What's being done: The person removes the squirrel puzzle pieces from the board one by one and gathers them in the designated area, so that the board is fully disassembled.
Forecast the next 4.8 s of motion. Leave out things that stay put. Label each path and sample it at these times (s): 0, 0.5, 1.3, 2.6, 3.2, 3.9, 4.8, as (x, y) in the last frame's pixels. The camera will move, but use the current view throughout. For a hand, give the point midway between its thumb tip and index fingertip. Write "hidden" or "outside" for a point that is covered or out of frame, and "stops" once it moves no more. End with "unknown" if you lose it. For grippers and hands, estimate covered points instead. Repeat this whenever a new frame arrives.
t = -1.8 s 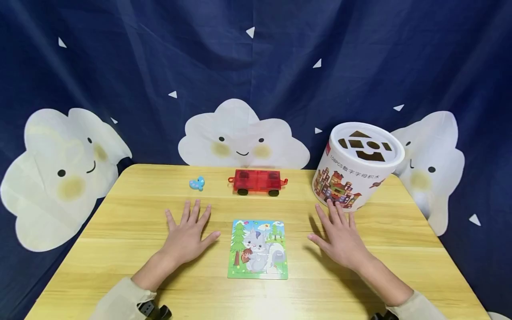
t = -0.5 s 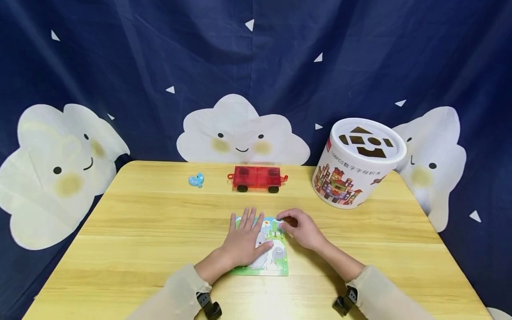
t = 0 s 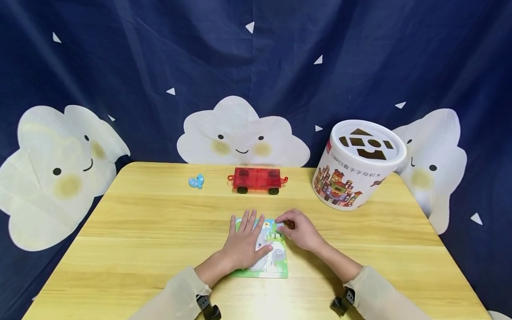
puzzle piece with green trees and sky: (274, 229) (274, 229) (274, 229) (274, 229) (276, 229) (310, 228) (347, 231)
right hand: (275, 228) (275, 228) (276, 228) (275, 224) (278, 222) (312, 220) (349, 224)

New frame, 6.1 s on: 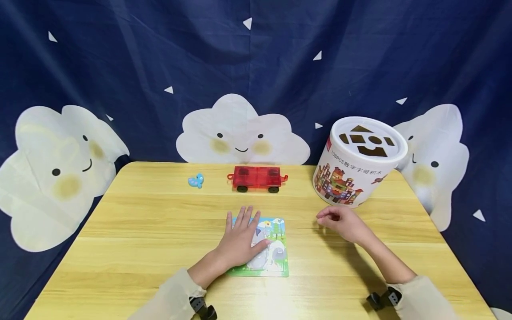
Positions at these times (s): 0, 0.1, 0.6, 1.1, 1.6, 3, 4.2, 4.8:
puzzle piece with blue sky and squirrel ear: hidden hidden (260, 226) (260, 226) (260, 226) (261, 226) (271, 221) (314, 218)
left hand: (262, 228) (259, 228) (248, 230) stops
right hand: (317, 221) (312, 222) (281, 227) (268, 231) (267, 231) (267, 230) (280, 222) (322, 221)

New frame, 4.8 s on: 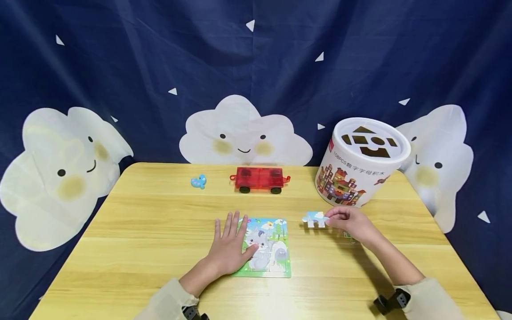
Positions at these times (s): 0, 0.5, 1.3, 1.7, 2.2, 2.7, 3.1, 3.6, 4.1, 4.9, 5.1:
puzzle piece with blue sky and squirrel ear: (316, 219) (328, 224) (328, 228) stops
right hand: (325, 221) (338, 227) (334, 225) (312, 221) (275, 226) (255, 233) (253, 236) (252, 236) stops

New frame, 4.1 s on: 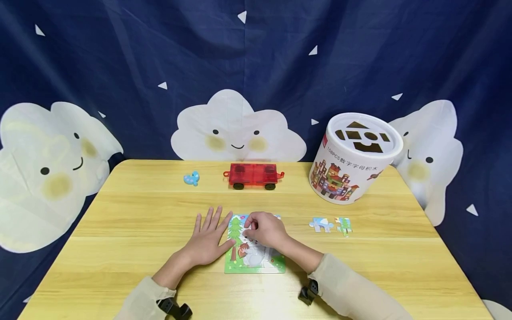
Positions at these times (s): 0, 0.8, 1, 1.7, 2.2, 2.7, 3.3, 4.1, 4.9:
puzzle piece with pine treetop: (239, 224) (239, 224) (239, 224) (239, 224) (239, 224) (238, 224) (239, 225) (250, 230) (298, 223)
right hand: (243, 233) (244, 232) (243, 233) (244, 233) (244, 233) (244, 231) (243, 236) (257, 236) (304, 231)

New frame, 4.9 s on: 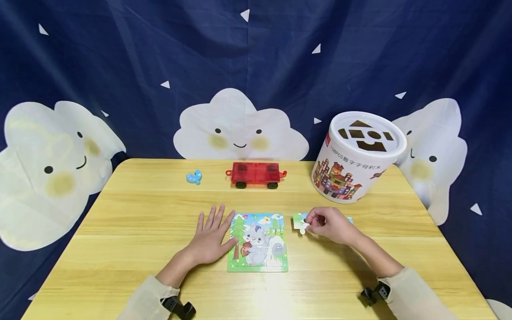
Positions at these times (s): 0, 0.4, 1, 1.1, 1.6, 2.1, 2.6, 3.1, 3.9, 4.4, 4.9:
puzzle piece with white squirrel tail: (274, 241) (274, 241) (274, 241) (274, 241) (274, 241) (274, 241) (274, 242) (273, 240) (292, 241) (329, 244) (357, 245)
left hand: (233, 225) (233, 226) (233, 225) (235, 224) (263, 234) (268, 239) unknown
right hand: (306, 230) (305, 230) (291, 231) (288, 233) (276, 236) (276, 237) (277, 238) (277, 236) (296, 234) (334, 238) (363, 240)

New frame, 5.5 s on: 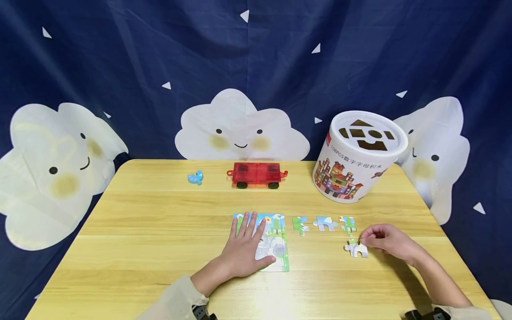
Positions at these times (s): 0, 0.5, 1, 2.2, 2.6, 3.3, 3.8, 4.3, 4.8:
right hand: (361, 243) (357, 240) (325, 236) (262, 237) (260, 234) stops

